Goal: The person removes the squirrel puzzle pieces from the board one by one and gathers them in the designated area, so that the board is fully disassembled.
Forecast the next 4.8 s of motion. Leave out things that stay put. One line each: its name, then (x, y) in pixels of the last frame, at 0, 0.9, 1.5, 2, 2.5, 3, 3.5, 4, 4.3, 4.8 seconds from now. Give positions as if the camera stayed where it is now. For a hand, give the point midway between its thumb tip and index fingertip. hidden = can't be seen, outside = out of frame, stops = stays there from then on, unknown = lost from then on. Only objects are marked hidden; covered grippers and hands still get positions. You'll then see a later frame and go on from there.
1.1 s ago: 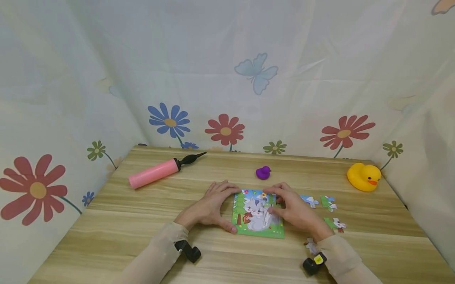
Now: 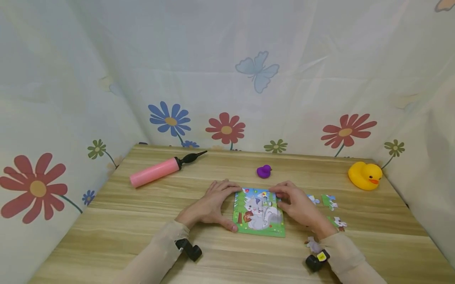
puzzle piece with sky and trees: (270, 197) (273, 193) (281, 183) (296, 178) (295, 186) (291, 196) stops
right hand: (267, 195) (270, 190) (278, 182) (291, 177) (290, 184) (286, 193) stops

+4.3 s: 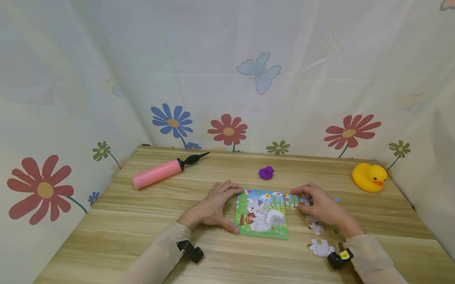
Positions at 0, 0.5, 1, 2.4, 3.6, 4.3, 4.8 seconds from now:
right hand: (287, 198) (287, 196) (293, 180) (267, 202) (264, 212) stops

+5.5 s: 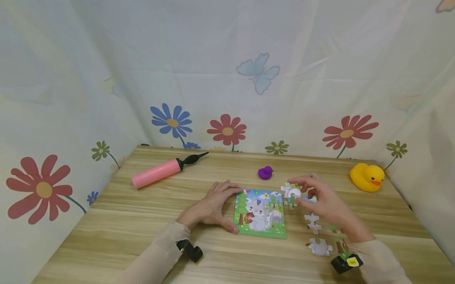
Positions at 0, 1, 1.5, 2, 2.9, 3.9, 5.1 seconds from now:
puzzle piece with white tail tip: (292, 191) (299, 208) (296, 217) stops
right hand: (284, 190) (292, 205) (289, 215) (286, 217) (287, 218) (288, 198) (265, 217)

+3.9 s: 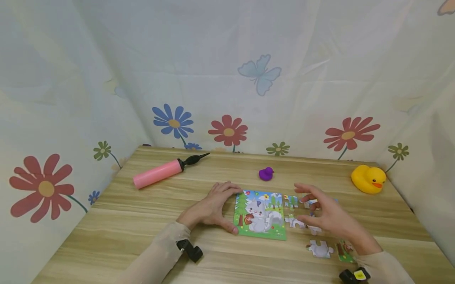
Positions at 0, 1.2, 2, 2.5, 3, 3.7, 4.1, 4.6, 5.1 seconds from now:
puzzle piece with tail base and grass: (274, 227) (274, 227) (274, 227) (276, 226) (275, 225) (275, 225) (281, 217) (294, 204) (302, 212)
right hand: (289, 199) (266, 218) (265, 222) (264, 224) (264, 225) (265, 224) (271, 214) (286, 202) (293, 208)

